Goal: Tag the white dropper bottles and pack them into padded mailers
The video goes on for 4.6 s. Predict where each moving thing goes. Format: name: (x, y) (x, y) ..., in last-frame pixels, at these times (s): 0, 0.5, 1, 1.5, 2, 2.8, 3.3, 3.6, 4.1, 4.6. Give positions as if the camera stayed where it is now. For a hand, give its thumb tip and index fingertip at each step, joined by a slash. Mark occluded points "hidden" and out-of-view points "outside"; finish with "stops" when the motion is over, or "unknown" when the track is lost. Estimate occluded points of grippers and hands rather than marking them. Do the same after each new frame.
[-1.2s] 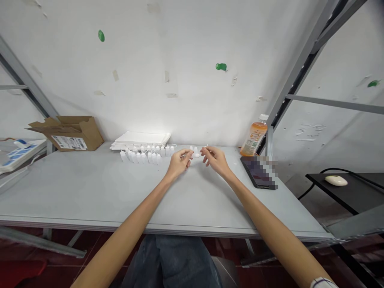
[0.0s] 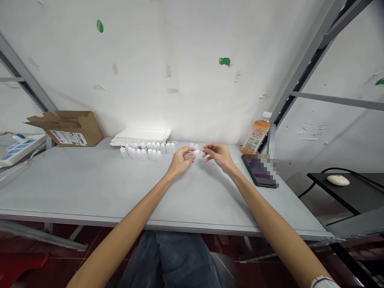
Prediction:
left hand: (196, 156)/(197, 151) (196, 156)/(197, 151) (196, 156)/(197, 151) (195, 158)/(199, 154) (194, 159)/(199, 156) (196, 160)/(199, 156) (197, 159)/(199, 154) (197, 159)/(199, 154) (199, 155)/(200, 152) (196, 161)/(195, 161)
right hand: (204, 149)/(203, 150) (203, 149)/(203, 151) (203, 150)/(203, 151) (205, 154)/(202, 155) (204, 156)/(202, 157) (200, 156)/(199, 157) (203, 153)/(201, 154) (201, 154)/(201, 156) (202, 150)/(200, 153) (200, 154)/(198, 157)

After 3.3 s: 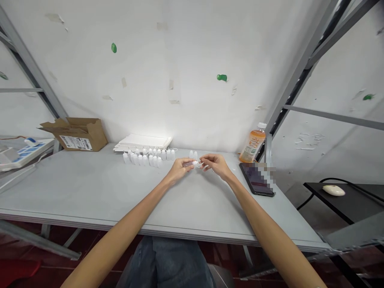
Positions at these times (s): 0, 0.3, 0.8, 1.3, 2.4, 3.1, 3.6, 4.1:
white dropper bottle: (189, 164) (189, 164) (189, 162) (190, 166) (167, 165) stops
left hand: (196, 166)/(197, 161) (196, 166)/(198, 161) (197, 162)/(198, 159) (194, 168)/(193, 168) (170, 168)/(165, 172) (170, 170)/(163, 174) (187, 171)/(181, 177) (201, 165)/(201, 160)
right hand: (201, 160)/(199, 161) (199, 161)/(199, 163) (199, 157)/(198, 160) (198, 161)/(196, 164) (203, 157)/(201, 161) (201, 158)/(200, 155) (200, 156)/(198, 156) (211, 154)/(210, 157)

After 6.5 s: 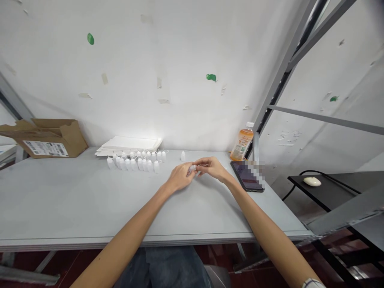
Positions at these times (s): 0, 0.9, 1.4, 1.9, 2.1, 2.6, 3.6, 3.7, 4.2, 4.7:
left hand: (194, 170)/(197, 169) (194, 165)/(197, 163) (196, 167)/(198, 165) (194, 167)/(197, 163) (194, 165)/(195, 160) (195, 166)/(197, 165) (193, 165)/(196, 161) (193, 165)/(196, 160) (194, 166)/(196, 164) (191, 165)/(197, 164)

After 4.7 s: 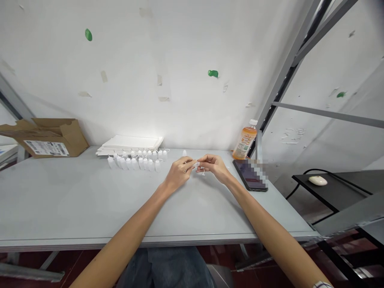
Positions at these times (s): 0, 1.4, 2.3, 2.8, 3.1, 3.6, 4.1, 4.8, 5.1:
right hand: (199, 164)/(199, 162) (196, 170)/(193, 169) (199, 163)/(195, 164) (197, 163)/(194, 163) (196, 163)/(194, 161) (198, 162)/(195, 159) (199, 165)/(197, 163) (199, 164)/(198, 163) (198, 165)/(197, 166)

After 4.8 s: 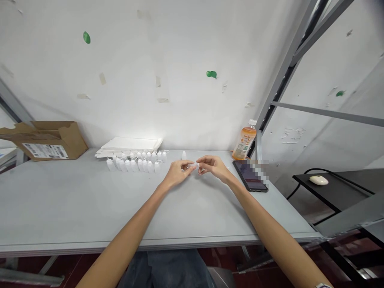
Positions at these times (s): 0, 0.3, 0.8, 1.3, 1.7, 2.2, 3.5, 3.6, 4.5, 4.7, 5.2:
small white string tag: (196, 166) (197, 167) (197, 165) (196, 167) (196, 167) (199, 168) (209, 163) hidden hidden hidden hidden
small white string tag: hidden hidden hidden hidden hidden hidden hidden (208, 164) (194, 166) stops
left hand: (197, 167)/(196, 166) (198, 168)/(197, 170) (198, 166)/(197, 164) (197, 167)/(197, 166) (197, 169)/(195, 169) (197, 169)/(200, 165) (193, 165)/(194, 171) (192, 164)/(193, 170) (189, 163)/(188, 168) stops
right hand: (198, 165)/(197, 163) (198, 166)/(196, 167) (198, 166)/(194, 165) (196, 166)/(194, 167) (199, 166)/(198, 165) (203, 160)/(201, 160) (212, 160)/(209, 159) (212, 162)/(208, 161) (197, 162)/(197, 165) (195, 164)/(196, 166) (194, 169)/(193, 167)

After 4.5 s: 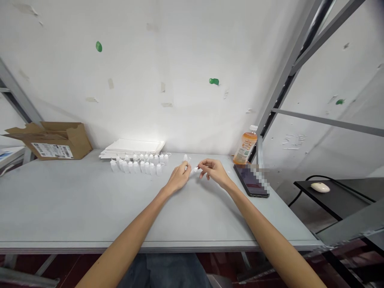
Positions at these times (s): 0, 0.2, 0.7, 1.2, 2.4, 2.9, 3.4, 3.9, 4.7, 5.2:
right hand: (198, 165)/(198, 168) (197, 168)/(198, 170) (196, 172)/(194, 170) (195, 171)/(194, 172) (196, 166)/(199, 177) (195, 168)/(198, 178) (195, 175)/(197, 178) (198, 173)/(198, 174) (195, 169)/(198, 177) (194, 168)/(199, 177)

